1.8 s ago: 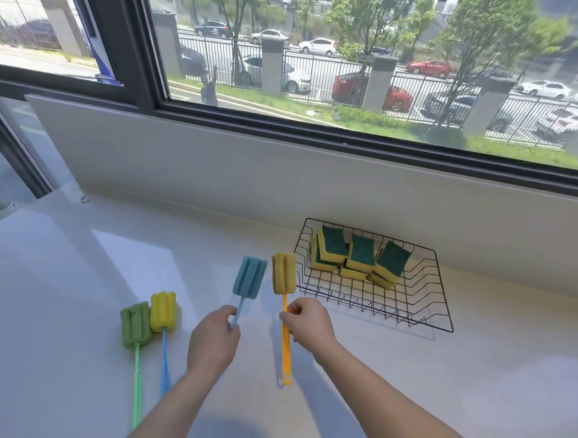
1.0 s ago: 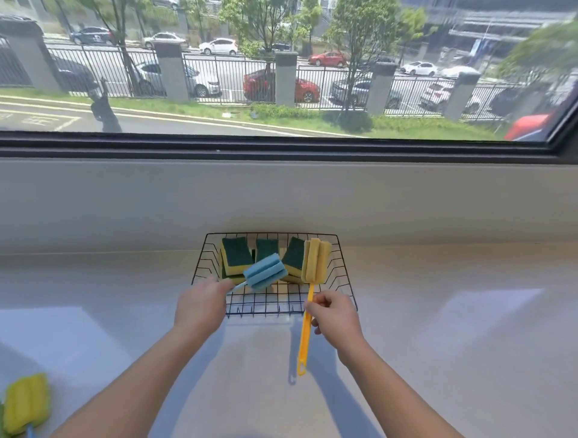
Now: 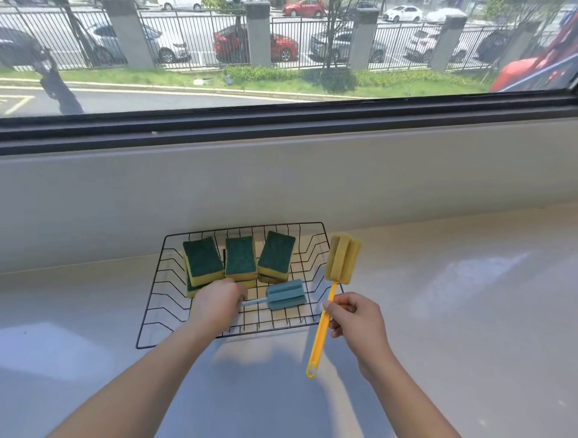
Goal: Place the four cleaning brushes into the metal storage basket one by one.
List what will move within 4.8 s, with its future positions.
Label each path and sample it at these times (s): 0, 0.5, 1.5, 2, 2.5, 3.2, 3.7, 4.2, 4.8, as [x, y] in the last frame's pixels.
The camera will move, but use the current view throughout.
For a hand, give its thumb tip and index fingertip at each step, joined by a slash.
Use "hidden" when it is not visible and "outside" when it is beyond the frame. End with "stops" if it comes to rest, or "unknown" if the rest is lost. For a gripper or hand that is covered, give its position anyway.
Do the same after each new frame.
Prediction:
blue sponge brush with light blue handle: [281, 296] [245, 314] stops
tan sponge brush with orange handle: [340, 269] [328, 272] [275, 300] [278, 310] [242, 346] stops
left hand: [237, 297]/[245, 297] [256, 305]/[256, 297] [204, 307]/[211, 313] [216, 308]/[227, 302] [221, 308]/[221, 288] [140, 375]/[139, 358] outside outside outside
right hand: [325, 303]/[327, 309] [302, 299]/[302, 302] [330, 310]/[321, 300] [330, 308]/[322, 298] [314, 299]/[317, 289] [217, 340]/[226, 327] outside outside outside

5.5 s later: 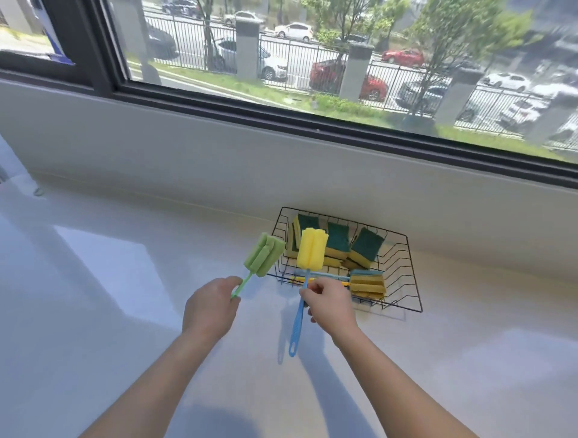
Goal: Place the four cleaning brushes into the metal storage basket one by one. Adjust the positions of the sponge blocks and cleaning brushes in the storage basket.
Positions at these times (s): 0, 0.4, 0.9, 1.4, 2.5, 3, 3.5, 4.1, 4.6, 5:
green sponge brush with green handle: [262, 258] [332, 254] [371, 263] stops
yellow sponge brush with blue handle: [311, 256] [380, 262] [417, 272] [417, 275] [368, 274] [354, 281] stops
left hand: [234, 292]/[241, 278] [296, 265]/[306, 258] [334, 256]/[347, 253] [331, 257]/[337, 254] [329, 263]/[334, 262] [323, 270]/[328, 270] [306, 250]/[309, 243] [312, 239]/[298, 214] stops
right hand: [302, 289]/[304, 299] [370, 291]/[370, 299] [406, 293]/[406, 303] [402, 296]/[402, 302] [399, 294]/[403, 272] [375, 293]/[377, 277] [395, 268]/[394, 259] [369, 231]/[379, 245] [363, 239]/[369, 246] [360, 238]/[365, 242]

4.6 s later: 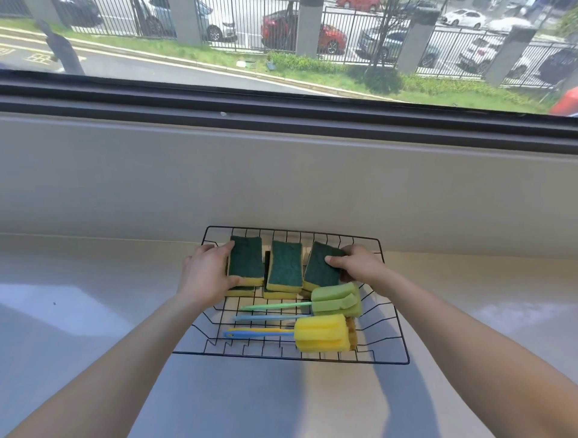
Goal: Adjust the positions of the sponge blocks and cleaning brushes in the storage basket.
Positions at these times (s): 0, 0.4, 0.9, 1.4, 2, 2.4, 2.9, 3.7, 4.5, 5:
green and yellow sponge block: [247, 259] [247, 259] [247, 258] [235, 248] [232, 249] [232, 249] [241, 257] [240, 258] stops
green and yellow sponge block: [323, 266] [323, 266] [320, 268] [317, 266] [315, 261] [313, 261] [313, 260] [300, 265] stops
left hand: [243, 273]/[228, 235] [246, 272]/[229, 236] [252, 284]/[240, 234] [273, 295]/[279, 258] [272, 296]/[271, 257] [271, 294]/[272, 257] [244, 275]/[229, 240] [238, 292]/[231, 245] [235, 293]/[231, 247] [241, 289]/[229, 242]
right hand: [324, 258]/[333, 264] [319, 259]/[328, 257] [315, 256]/[326, 250] [309, 256]/[320, 254] [314, 250]/[325, 262] [312, 251]/[321, 260] [310, 252]/[322, 255] [256, 237]/[258, 235] [243, 244]/[248, 233] [327, 241]/[334, 243]

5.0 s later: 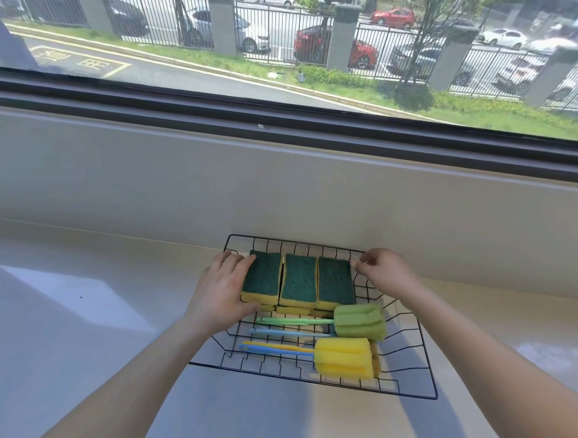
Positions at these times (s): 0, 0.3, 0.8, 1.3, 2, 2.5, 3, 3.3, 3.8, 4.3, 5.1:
left hand: [260, 303]/[251, 254] [258, 303]/[249, 259] [255, 308]/[253, 257] [249, 301]/[253, 255] [251, 306]/[254, 255] [245, 298]/[249, 269] [249, 305]/[255, 282] [287, 340]/[296, 337] [299, 350]/[303, 347] [299, 313]/[308, 305] [285, 329]/[300, 330]
right hand: [352, 261]/[360, 264] [338, 267]/[344, 271] [336, 263]/[347, 273] [328, 271]/[341, 277] [328, 267]/[342, 277] [325, 272]/[339, 279] [358, 264]/[360, 273] [390, 315]/[387, 309] [380, 327]/[378, 317] [372, 325]/[379, 320] [379, 325]/[378, 324]

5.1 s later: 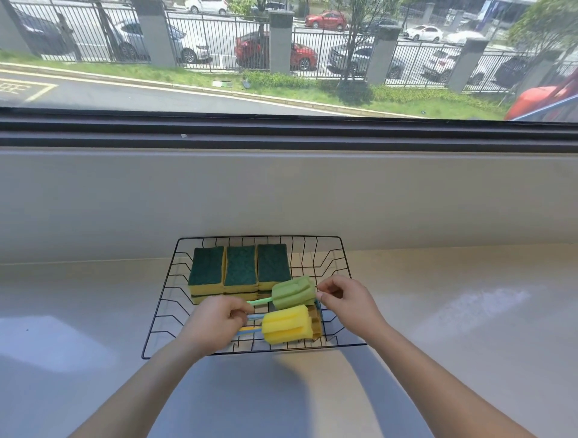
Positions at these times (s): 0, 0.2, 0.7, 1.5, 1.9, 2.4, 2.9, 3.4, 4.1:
yellow sponge brush with blue handle: [283, 325] [282, 325] [290, 310] [290, 310] [290, 309] [291, 314] stops
left hand: [238, 314]/[252, 313] [245, 335]/[256, 325] [262, 319]/[267, 317] [208, 311]/[215, 304] [242, 331]/[238, 312] [259, 328]/[259, 318] [256, 316]/[257, 309] [181, 303]/[171, 281] [193, 309]/[183, 280]
right hand: [318, 294]/[317, 293] [322, 292]/[320, 291] [330, 300]/[328, 298] [337, 288]/[331, 286] [308, 265]/[318, 264] [305, 276]/[313, 271] [308, 277]/[313, 273] [309, 270]/[311, 275] [327, 268]/[324, 270]

